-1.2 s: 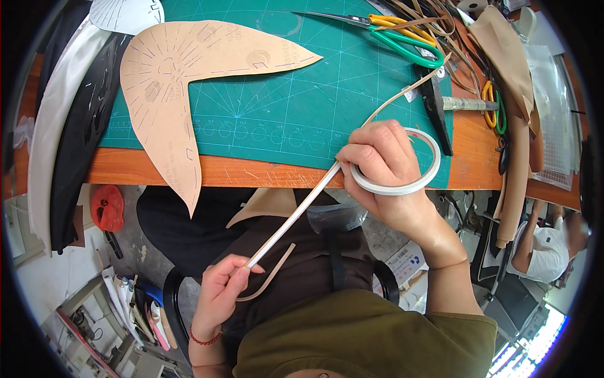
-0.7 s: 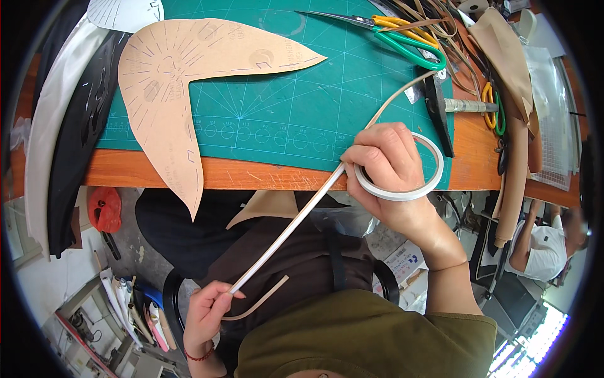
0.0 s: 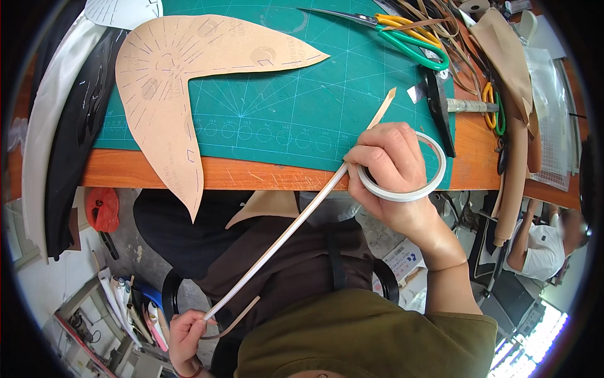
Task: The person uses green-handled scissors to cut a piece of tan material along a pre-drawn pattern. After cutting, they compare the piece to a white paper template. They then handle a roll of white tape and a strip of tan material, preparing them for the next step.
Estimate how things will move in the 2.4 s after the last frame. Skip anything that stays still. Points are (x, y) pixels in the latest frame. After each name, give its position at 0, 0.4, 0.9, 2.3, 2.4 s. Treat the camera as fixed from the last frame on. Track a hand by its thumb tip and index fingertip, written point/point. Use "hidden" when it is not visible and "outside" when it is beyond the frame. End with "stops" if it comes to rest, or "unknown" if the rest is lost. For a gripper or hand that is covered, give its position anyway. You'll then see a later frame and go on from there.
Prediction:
white tape roll: (403, 167) (403, 164) (406, 163) (484, 175) (450, 136)
thin tan strip: (278, 244) (256, 257) (253, 259) (209, 301) (210, 300)
left hand: (203, 321)/(211, 322) (185, 322)/(192, 325) (179, 319)/(186, 323) (274, 209)/(289, 213) (284, 212)/(295, 211)
right hand: (354, 167)/(357, 156) (357, 169)/(361, 158) (362, 167)/(367, 155) (404, 187)/(398, 161) (392, 156)/(397, 132)

